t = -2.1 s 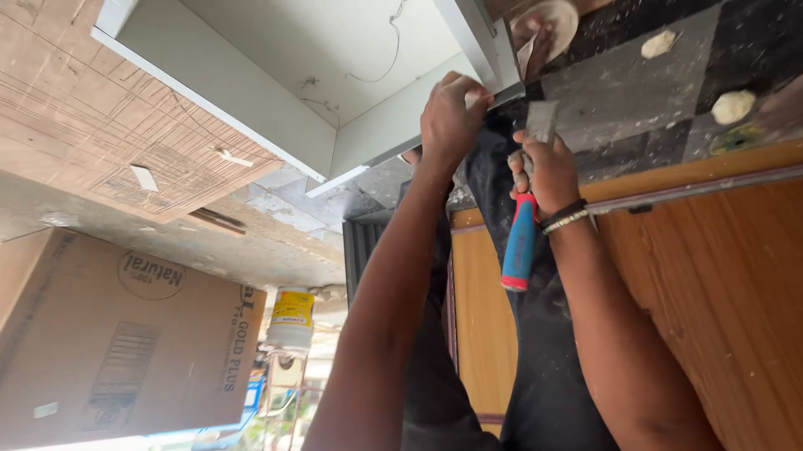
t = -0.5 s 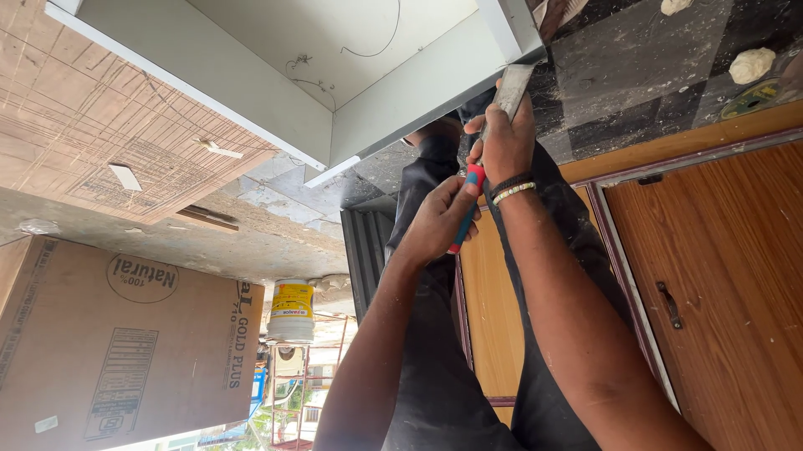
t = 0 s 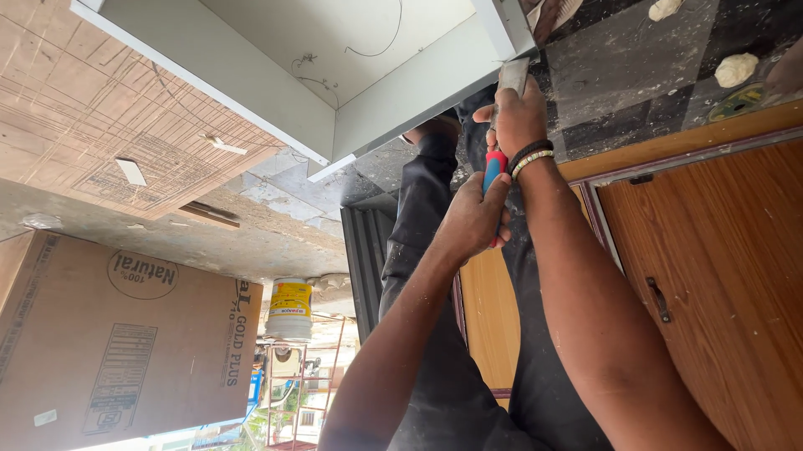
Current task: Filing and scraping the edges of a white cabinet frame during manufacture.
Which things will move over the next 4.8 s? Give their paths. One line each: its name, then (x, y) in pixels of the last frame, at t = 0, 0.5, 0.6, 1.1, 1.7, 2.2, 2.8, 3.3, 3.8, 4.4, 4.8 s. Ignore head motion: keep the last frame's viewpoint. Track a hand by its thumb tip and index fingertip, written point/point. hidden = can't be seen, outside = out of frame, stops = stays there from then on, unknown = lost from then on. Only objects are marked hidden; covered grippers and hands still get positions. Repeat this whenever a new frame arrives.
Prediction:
chisel with blue and red handle: (498, 148) (485, 155) (482, 157) (509, 151) (470, 143) (472, 146) (495, 146) (563, 161) (538, 155) (541, 143) (601, 149)
left hand: (506, 177)/(504, 192) (489, 183)/(489, 189) (487, 185)/(484, 189) (529, 174)/(519, 194) (462, 187)/(445, 186) (466, 182)/(445, 191) (499, 182)/(475, 189) (503, 81)/(488, 73) (498, 58)/(497, 79) (535, 147)/(525, 141) (558, 71)/(534, 37)
right hand: (504, 96)/(501, 77) (495, 106)/(494, 77) (495, 102)/(497, 75) (501, 98)/(494, 84) (487, 102)/(496, 73) (493, 102)/(501, 73) (503, 91)/(505, 73) (583, 100)/(577, 80) (561, 97)/(558, 74) (565, 81)/(545, 82) (616, 81)/(600, 87)

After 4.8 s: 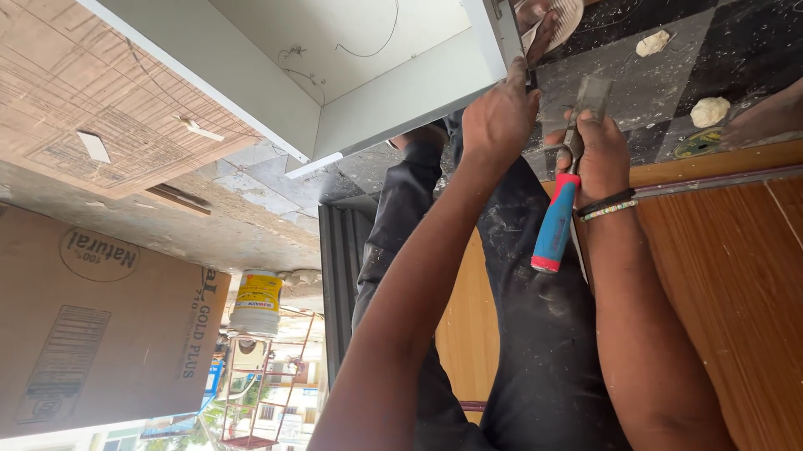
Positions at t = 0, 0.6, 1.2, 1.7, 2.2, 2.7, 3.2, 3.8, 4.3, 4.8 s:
chisel with blue and red handle: (570, 174) (581, 206) (539, 169) (509, 172) (511, 169) (513, 169) (530, 182) (515, 173) (521, 168) (530, 169)
left hand: (534, 95)/(514, 59) (539, 147)/(538, 141) (460, 144)/(484, 135) (452, 135)/(472, 140) (458, 130)/(476, 140) (459, 129)/(478, 141) (463, 129)/(483, 142) (458, 133)/(479, 143) (461, 131)/(482, 143) (465, 128)/(486, 143)
right hand: (587, 111)/(572, 115) (545, 197)/(554, 181) (505, 174)/(496, 131) (477, 167)/(458, 134) (479, 161)/(472, 128) stops

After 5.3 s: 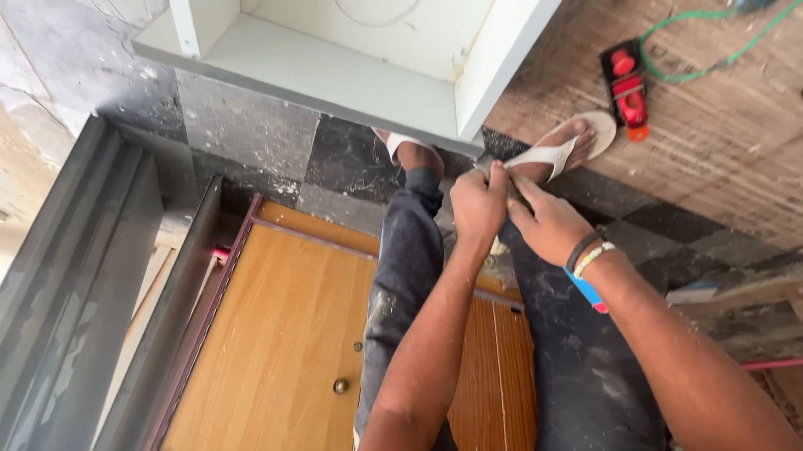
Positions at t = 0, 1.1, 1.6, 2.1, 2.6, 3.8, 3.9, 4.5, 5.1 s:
chisel with blue and red handle: (542, 232) (543, 219) (541, 221) (542, 217) (536, 212) (536, 219) (536, 219) (528, 218) (536, 209)
right hand: (510, 200)/(516, 171) (510, 193)/(512, 162) (509, 191)/(510, 161) (508, 190)/(506, 157) (507, 183)/(504, 157) (502, 184)/(504, 154) (503, 186)/(507, 155) (499, 185)/(503, 159) (503, 183)/(499, 151)

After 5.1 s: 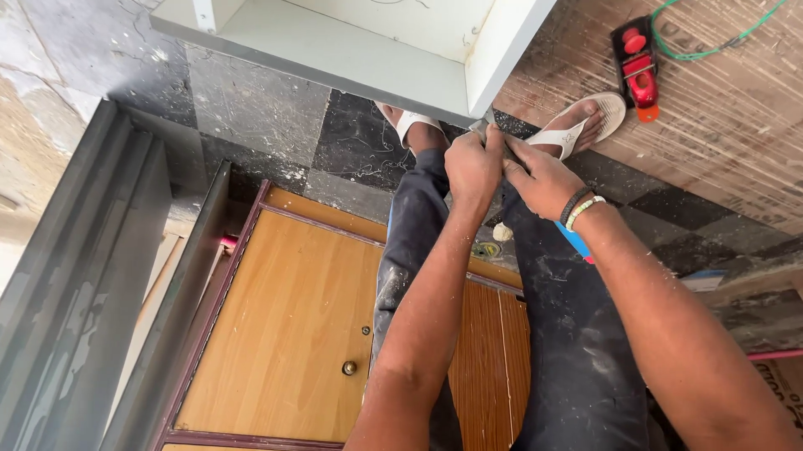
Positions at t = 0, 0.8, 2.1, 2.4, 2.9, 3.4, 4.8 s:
chisel with blue and red handle: (536, 190) (536, 194) (516, 197) (501, 205) (587, 208) stops
left hand: (495, 125)/(489, 150) (491, 125)/(484, 149) (475, 117)/(470, 137) (481, 128)/(467, 143) (489, 131)/(468, 110) (480, 116)/(469, 121) (450, 132)/(468, 101)
right hand: (503, 164)/(500, 132) (496, 165)/(496, 137) (477, 160)/(484, 138) (474, 165)/(470, 154) (569, 178)/(568, 160) (579, 176)/(573, 164) (565, 193)/(562, 160)

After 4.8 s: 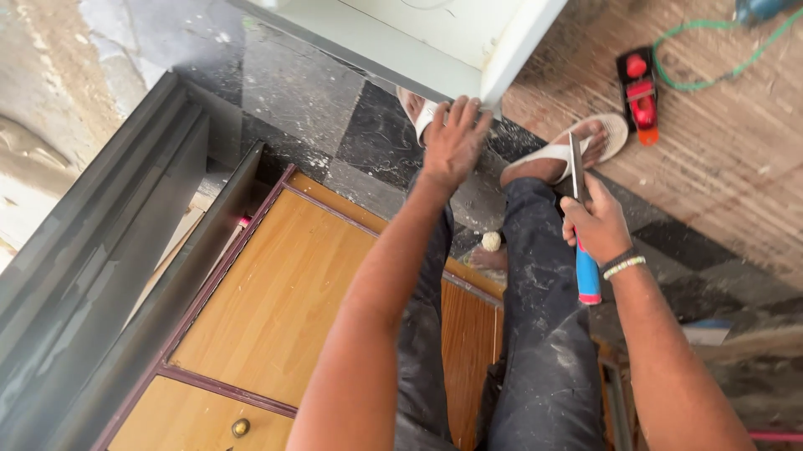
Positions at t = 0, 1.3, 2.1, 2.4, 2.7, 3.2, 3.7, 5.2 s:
chisel with blue and red handle: (582, 217) (472, 140) (481, 125) (383, 115) (327, 104) (322, 97) (319, 97) (323, 92)
left hand: (468, 134)/(488, 108) (330, 39)/outside (362, 77)/(365, 42) (322, 76)/(336, 100) (297, 71)/(309, 94) (293, 63)/(303, 91) (289, 63)/(302, 87) (288, 57)/(302, 83)
right hand: (564, 202)/(567, 173) (458, 134)/(466, 93) (470, 126)/(481, 93) (372, 113)/(367, 75) (316, 106)/(292, 73) (317, 99)/(308, 69) stops

